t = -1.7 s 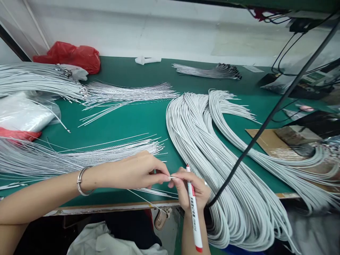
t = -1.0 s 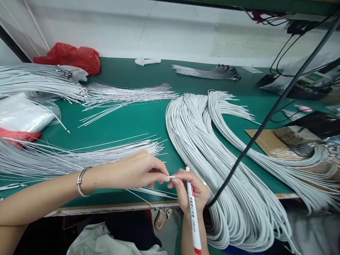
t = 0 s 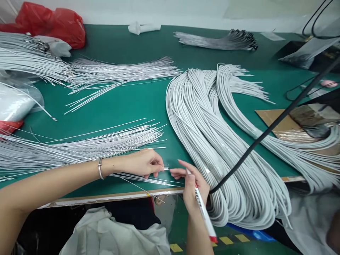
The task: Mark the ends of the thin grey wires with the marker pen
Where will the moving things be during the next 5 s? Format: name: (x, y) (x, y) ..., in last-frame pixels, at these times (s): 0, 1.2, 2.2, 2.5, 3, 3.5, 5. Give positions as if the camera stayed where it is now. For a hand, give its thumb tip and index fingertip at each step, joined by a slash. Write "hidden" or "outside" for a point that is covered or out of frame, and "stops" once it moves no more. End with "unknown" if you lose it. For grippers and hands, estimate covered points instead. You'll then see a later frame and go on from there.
white marker pen with red ends: (202, 206) (198, 203) (219, 205) (204, 200) (203, 193) (202, 193) (204, 193)
small bunch of thin grey wires: (164, 169) (172, 168) (169, 167) (166, 168) stops
left hand: (167, 170)/(160, 176) (172, 167)/(171, 176) (173, 169)/(166, 174) (165, 169)/(162, 174) stops
right hand: (185, 172)/(179, 164) (176, 168)/(174, 176) (199, 171)/(190, 165) (181, 170)/(181, 173) (178, 166)/(177, 175) (178, 167)/(176, 176) (178, 168)/(178, 181)

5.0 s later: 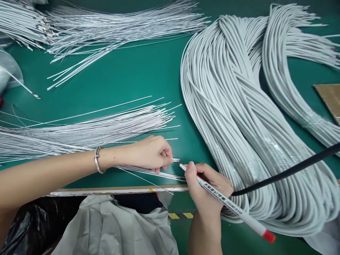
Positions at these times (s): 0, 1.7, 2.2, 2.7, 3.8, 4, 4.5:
white marker pen with red ends: (226, 201) outside (240, 212) (209, 181) (229, 216) (243, 233) (178, 254)
small bunch of thin grey wires: (174, 161) (67, 150) outside (83, 7) hidden hidden hidden
small bunch of thin grey wires: hidden hidden hidden hidden (122, 146) (122, 162) (137, 183)
right hand: (190, 163)/(188, 178) (292, 210)/(267, 177) unknown

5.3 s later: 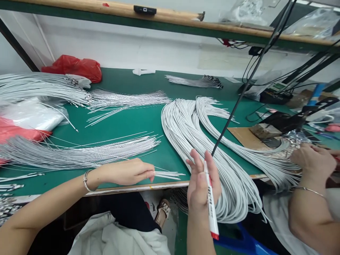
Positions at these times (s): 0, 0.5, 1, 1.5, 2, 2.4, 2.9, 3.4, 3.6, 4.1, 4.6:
white marker pen with red ends: (210, 200) (200, 209) (192, 208) (191, 206) (190, 205) (182, 216) (170, 214) (185, 211) (185, 208) (180, 205) (188, 191)
small bunch of thin grey wires: (158, 174) (164, 175) (165, 182) (167, 182) (165, 182) (165, 172) (163, 171) (163, 184) (164, 180) (165, 168) (159, 174)
left hand: (155, 174)/(151, 184) (162, 176)/(156, 187) (166, 186)/(162, 190) (167, 182)/(167, 192) (167, 184)/(162, 190) (168, 175)/(164, 183) (167, 172)/(160, 182) (162, 184)/(159, 193) (165, 179)/(157, 189) (167, 169)/(162, 179) (160, 175)/(154, 181)
right hand: (193, 172)/(201, 154) (180, 184)/(177, 185) (169, 177)/(170, 194) (168, 176)/(169, 190) (168, 176)/(168, 190) (169, 184)/(173, 165) (161, 184)/(170, 165) (165, 180)/(166, 195) (171, 178)/(168, 175) (175, 178)/(182, 162) (171, 174)/(169, 180)

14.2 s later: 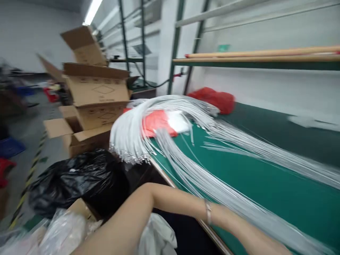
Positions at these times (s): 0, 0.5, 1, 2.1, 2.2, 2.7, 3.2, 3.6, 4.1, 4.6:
small bunch of thin grey wires: (212, 205) (249, 236) outside outside outside outside outside outside outside outside

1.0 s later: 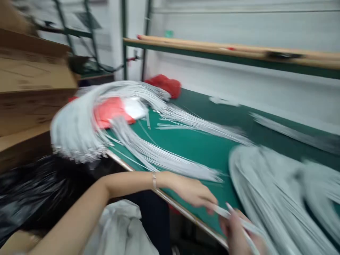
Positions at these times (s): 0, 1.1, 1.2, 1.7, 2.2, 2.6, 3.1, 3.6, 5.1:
white marker pen with red ends: hidden outside outside (250, 252) outside outside outside outside outside
small bunch of thin grey wires: (215, 208) (224, 213) (224, 213) (225, 209) (226, 204) (232, 204) (239, 208) (240, 211) (233, 214)
left hand: (219, 218)/(209, 222) (224, 214)/(219, 219) (224, 213)/(219, 217) (223, 214)/(218, 219) (230, 210)/(216, 212) (239, 212)/(224, 215) (248, 217)/(233, 220) (249, 220)/(231, 222) (233, 215)/(215, 215)

